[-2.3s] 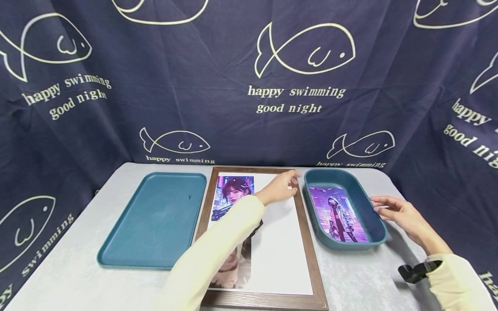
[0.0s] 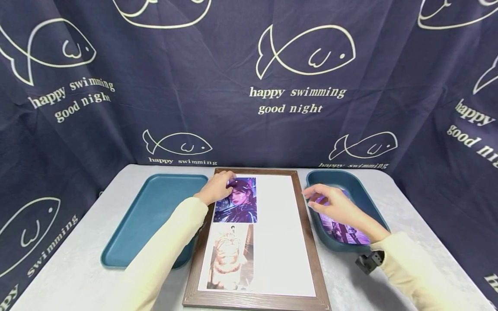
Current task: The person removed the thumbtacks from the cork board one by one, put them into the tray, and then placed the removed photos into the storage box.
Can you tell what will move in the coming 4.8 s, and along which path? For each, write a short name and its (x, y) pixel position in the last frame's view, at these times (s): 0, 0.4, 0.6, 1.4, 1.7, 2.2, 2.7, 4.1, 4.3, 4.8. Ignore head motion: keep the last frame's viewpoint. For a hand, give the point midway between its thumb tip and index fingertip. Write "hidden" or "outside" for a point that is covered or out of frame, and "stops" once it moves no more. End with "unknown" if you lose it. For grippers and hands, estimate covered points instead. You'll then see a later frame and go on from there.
right hand: (312, 200) (291, 205) (281, 206) (264, 203) (260, 200) (251, 201) (248, 207) stops

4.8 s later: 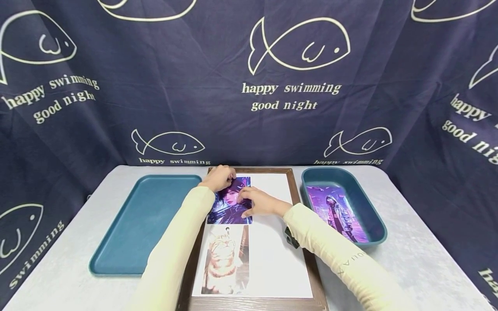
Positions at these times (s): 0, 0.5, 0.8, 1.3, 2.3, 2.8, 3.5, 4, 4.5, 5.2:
small silver thumbtack: hidden hidden hidden hidden (231, 179) (228, 178) (214, 180) (205, 181) (196, 183) (193, 186)
left hand: (237, 180) (237, 180) (237, 180) (237, 180) (236, 180) (233, 179) (219, 181) (211, 182) (202, 184) (200, 187)

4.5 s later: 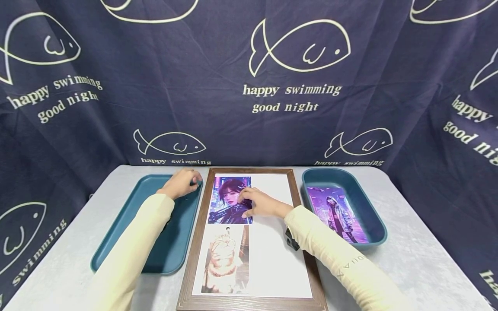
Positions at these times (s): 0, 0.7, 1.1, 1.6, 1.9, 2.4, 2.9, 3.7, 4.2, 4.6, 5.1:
left hand: (202, 184) (200, 187) (200, 187) (202, 185) (207, 181) (217, 181) (224, 180) stops

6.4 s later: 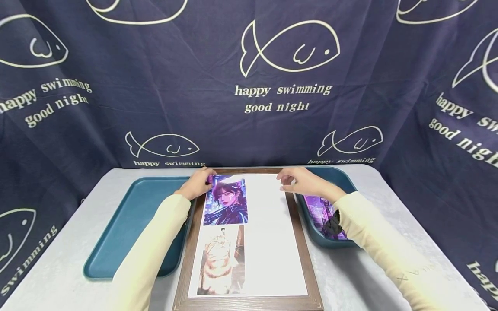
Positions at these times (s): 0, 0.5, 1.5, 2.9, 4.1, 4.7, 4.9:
purple close-up portrait photo: (226, 200) (226, 199) (226, 199) (226, 195) (228, 186) (234, 180) (239, 179)
left hand: (218, 180) (218, 180) (218, 180) (220, 173) (221, 161) (227, 154) (232, 152)
right hand: (284, 186) (308, 185) (356, 185) (364, 193) stops

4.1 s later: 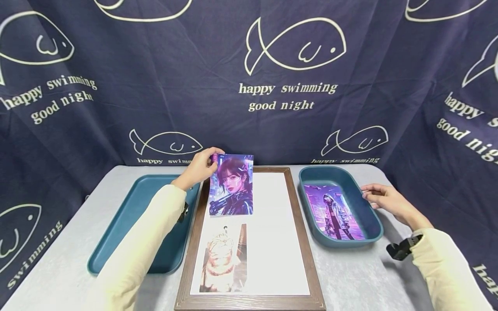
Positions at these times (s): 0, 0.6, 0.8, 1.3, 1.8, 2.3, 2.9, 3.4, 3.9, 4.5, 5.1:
purple close-up portrait photo: (232, 185) (238, 178) (243, 177) (256, 176) (277, 172) (300, 175) (319, 182) (326, 191) (322, 198) (331, 202) (331, 206)
left hand: (224, 159) (231, 152) (236, 151) (250, 148) (268, 143) (289, 146) (306, 154) (312, 163) (310, 170) (315, 174) (319, 180)

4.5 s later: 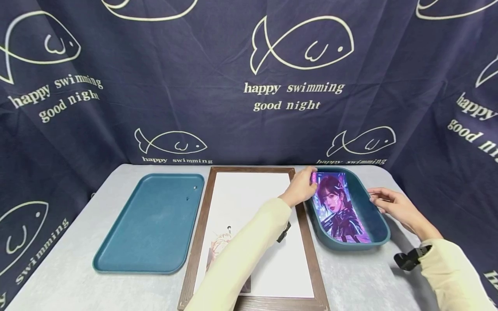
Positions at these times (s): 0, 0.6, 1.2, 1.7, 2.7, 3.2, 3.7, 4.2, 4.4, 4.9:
purple close-up portrait photo: (337, 204) (338, 208) (340, 214) stops
left hand: (320, 176) (325, 181) (322, 181) (301, 185) (269, 193) (261, 200) (251, 206) (243, 216) (240, 219) (235, 225)
right hand: (375, 197) (376, 197) (375, 197) (376, 197) (373, 190) (354, 191) (331, 198) (309, 208) (300, 213) (280, 228)

